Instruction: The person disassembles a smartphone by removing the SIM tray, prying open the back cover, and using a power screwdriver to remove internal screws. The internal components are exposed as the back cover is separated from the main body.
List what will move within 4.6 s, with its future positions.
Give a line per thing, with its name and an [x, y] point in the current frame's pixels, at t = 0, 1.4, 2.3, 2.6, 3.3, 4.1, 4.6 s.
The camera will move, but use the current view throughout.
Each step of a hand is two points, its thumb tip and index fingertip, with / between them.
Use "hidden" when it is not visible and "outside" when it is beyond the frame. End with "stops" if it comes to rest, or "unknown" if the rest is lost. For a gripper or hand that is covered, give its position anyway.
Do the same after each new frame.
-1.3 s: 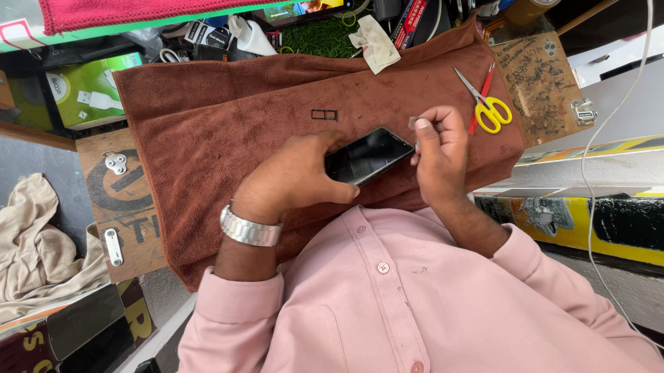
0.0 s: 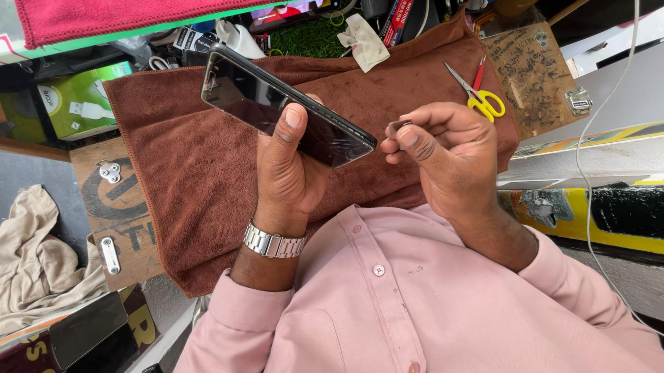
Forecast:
black smartphone: [285, 107] [296, 113] [306, 126] [307, 126] [308, 128] [309, 128] [313, 99]
small metal blade: [396, 128] [374, 135] hidden hidden hidden hidden hidden
left hand: [295, 110]/[301, 100] [334, 124]/[315, 102] [288, 129]/[317, 107] [286, 128]/[319, 112] [285, 127]/[320, 118] [288, 127]/[321, 118] [339, 100]/[300, 85]
right hand: [410, 133]/[409, 123] [371, 143]/[379, 135] [375, 152]/[381, 150] [374, 154]/[376, 153] [372, 158]/[372, 156] [371, 156]/[371, 156] [371, 139]/[374, 138]

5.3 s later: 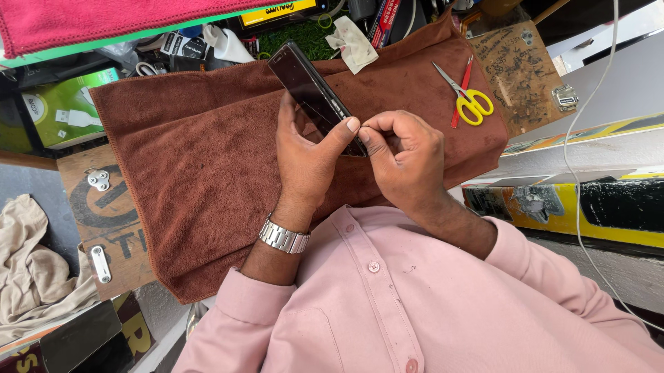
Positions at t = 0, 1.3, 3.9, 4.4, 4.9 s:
black smartphone: [314, 95] [256, 97] [253, 102] [254, 101] [249, 97]
left hand: [354, 124]/[317, 87] [264, 99]/[263, 87] [250, 104]/[263, 83] stops

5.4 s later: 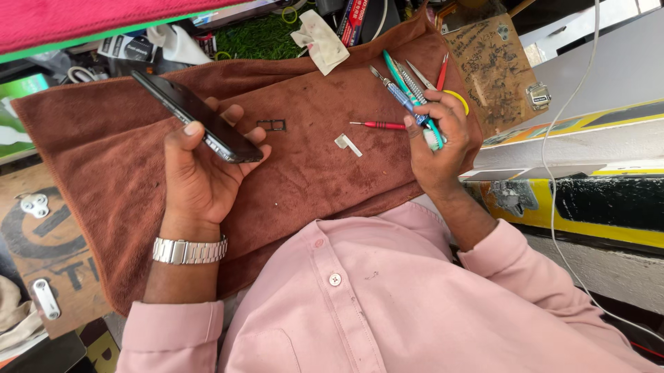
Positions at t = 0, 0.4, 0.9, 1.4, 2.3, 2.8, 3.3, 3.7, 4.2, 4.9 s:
black smartphone: [197, 116] [192, 120] [192, 121] [199, 119] [240, 168] [244, 143] [249, 145] [247, 153] [247, 173] [245, 169]
bunch of tools (screwdrivers, toothbrush, cutter): [411, 100] [376, 133] stops
long metal spudger: [421, 77] [424, 84] [399, 80] [373, 75] [357, 189] [325, 222] [392, 124] [390, 120] [376, 184] [383, 184]
left hand: [197, 126]/[217, 105] [192, 127]/[210, 107] [200, 130]/[207, 109] [202, 126]/[216, 106] [178, 160]/[248, 156] [194, 146]/[251, 138] [209, 141]/[264, 142] [212, 150]/[267, 144] [241, 180]/[269, 150] [237, 178]/[266, 150]
right hand: [409, 119]/[421, 111] [426, 132]/[428, 119] [389, 98]/[390, 95] [378, 92]/[387, 86] [326, 189]/[340, 170] [295, 185]/[310, 186] [323, 135]/[340, 127] [322, 138]/[338, 129] [308, 177]/[323, 173] [318, 181]/[333, 171]

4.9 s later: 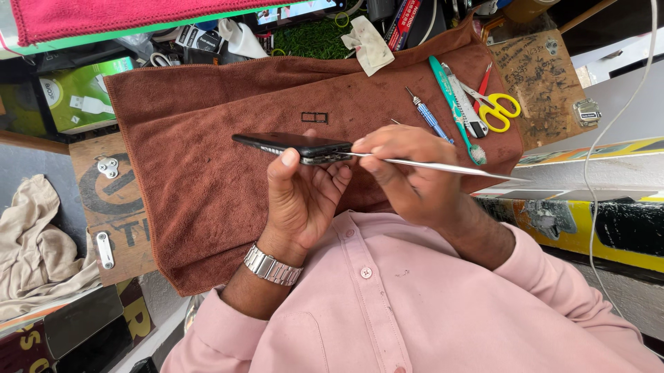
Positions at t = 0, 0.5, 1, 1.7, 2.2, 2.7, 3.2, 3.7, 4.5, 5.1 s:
black smartphone: [299, 146] [297, 149] [290, 141] [272, 136] [273, 133] [273, 131] [272, 131] [275, 129] [270, 149] [289, 153]
long metal spudger: [434, 166] [437, 104] [452, 153] [384, 201] [369, 206] [363, 206] [353, 204] [394, 153] [393, 201] [390, 208]
left hand: [293, 151]/[317, 133] [286, 147]/[314, 136] [300, 144]/[313, 134] [333, 155]/[265, 124] [337, 149]/[260, 125] [339, 145]/[258, 128] [334, 145]/[259, 132] [329, 156]/[263, 120] [241, 150]/[280, 144] [253, 154]/[298, 139]
right hand: [369, 161]/[384, 152] [403, 147]/[403, 108] [424, 158]/[417, 147] [355, 188]/[362, 179] [348, 190]/[357, 186] [342, 190]/[349, 185] [331, 179]/[340, 174] [347, 154]/[355, 150] [356, 188]/[363, 180] [346, 184]/[355, 177]

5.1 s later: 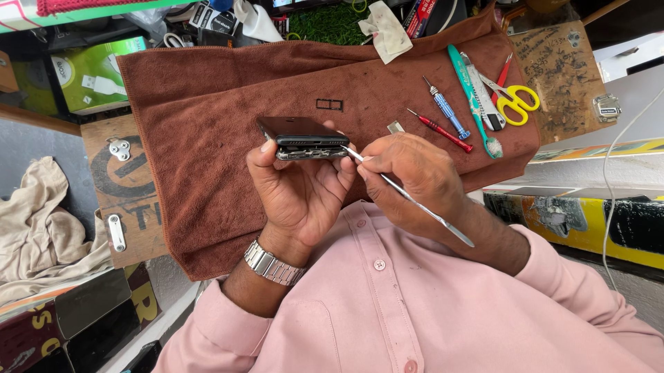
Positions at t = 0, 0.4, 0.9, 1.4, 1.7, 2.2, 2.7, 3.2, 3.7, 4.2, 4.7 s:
black smartphone: [303, 137] [303, 135] [303, 135] [303, 134] [302, 134] [303, 133] [301, 127] [305, 119] [305, 127] stops
long metal spudger: [407, 196] [401, 195] [393, 196] [384, 197] [384, 194] [404, 176] [393, 180] [393, 174] [393, 185] [396, 165] [387, 154]
left hand: [267, 137]/[312, 123] [267, 135]/[319, 120] [266, 137]/[320, 120] [265, 135]/[313, 117] [263, 134]/[318, 116] [265, 134]/[322, 118] [258, 124]/[315, 115] [263, 114]/[325, 108] [264, 122]/[326, 114] [267, 126]/[327, 125] [269, 128]/[327, 125]
right hand: [361, 170]/[371, 163] [361, 170]/[367, 166] [358, 173]/[364, 168] [348, 173]/[359, 172] [349, 169]/[360, 167] [359, 160]/[365, 151] [359, 158]/[376, 154] [363, 154]/[377, 152] [362, 163]/[373, 157] [364, 163]/[368, 153] [356, 157]/[359, 148]

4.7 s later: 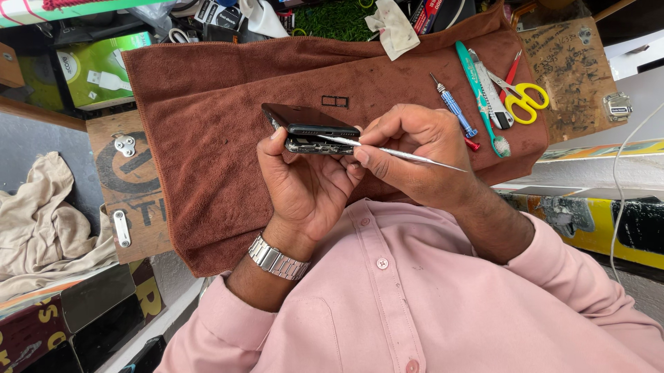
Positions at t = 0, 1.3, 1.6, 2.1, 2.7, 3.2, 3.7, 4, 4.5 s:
black smartphone: [311, 127] [317, 121] [316, 120] [313, 114] [309, 123] [330, 126] [342, 123] [347, 124] [343, 128]
long metal spudger: [392, 152] [419, 152] [405, 165] [391, 177] [376, 177] [424, 133] [388, 128] [386, 128] [404, 128]
left hand: [274, 125]/[332, 123] [278, 115]/[338, 112] [276, 113]/[336, 108] [273, 110]/[330, 107] [273, 123]/[320, 110] [338, 154]/[357, 132] [358, 166]/[347, 112] [368, 174]/[352, 116] [361, 170]/[317, 91]
right hand: [361, 155]/[364, 146] [390, 145]/[401, 140] [376, 152]/[387, 150] [372, 165]/[379, 161] [359, 166]/[367, 164] [402, 165]/[400, 125] [362, 185]/[358, 111] [365, 188]/[355, 108] [393, 161]/[370, 112]

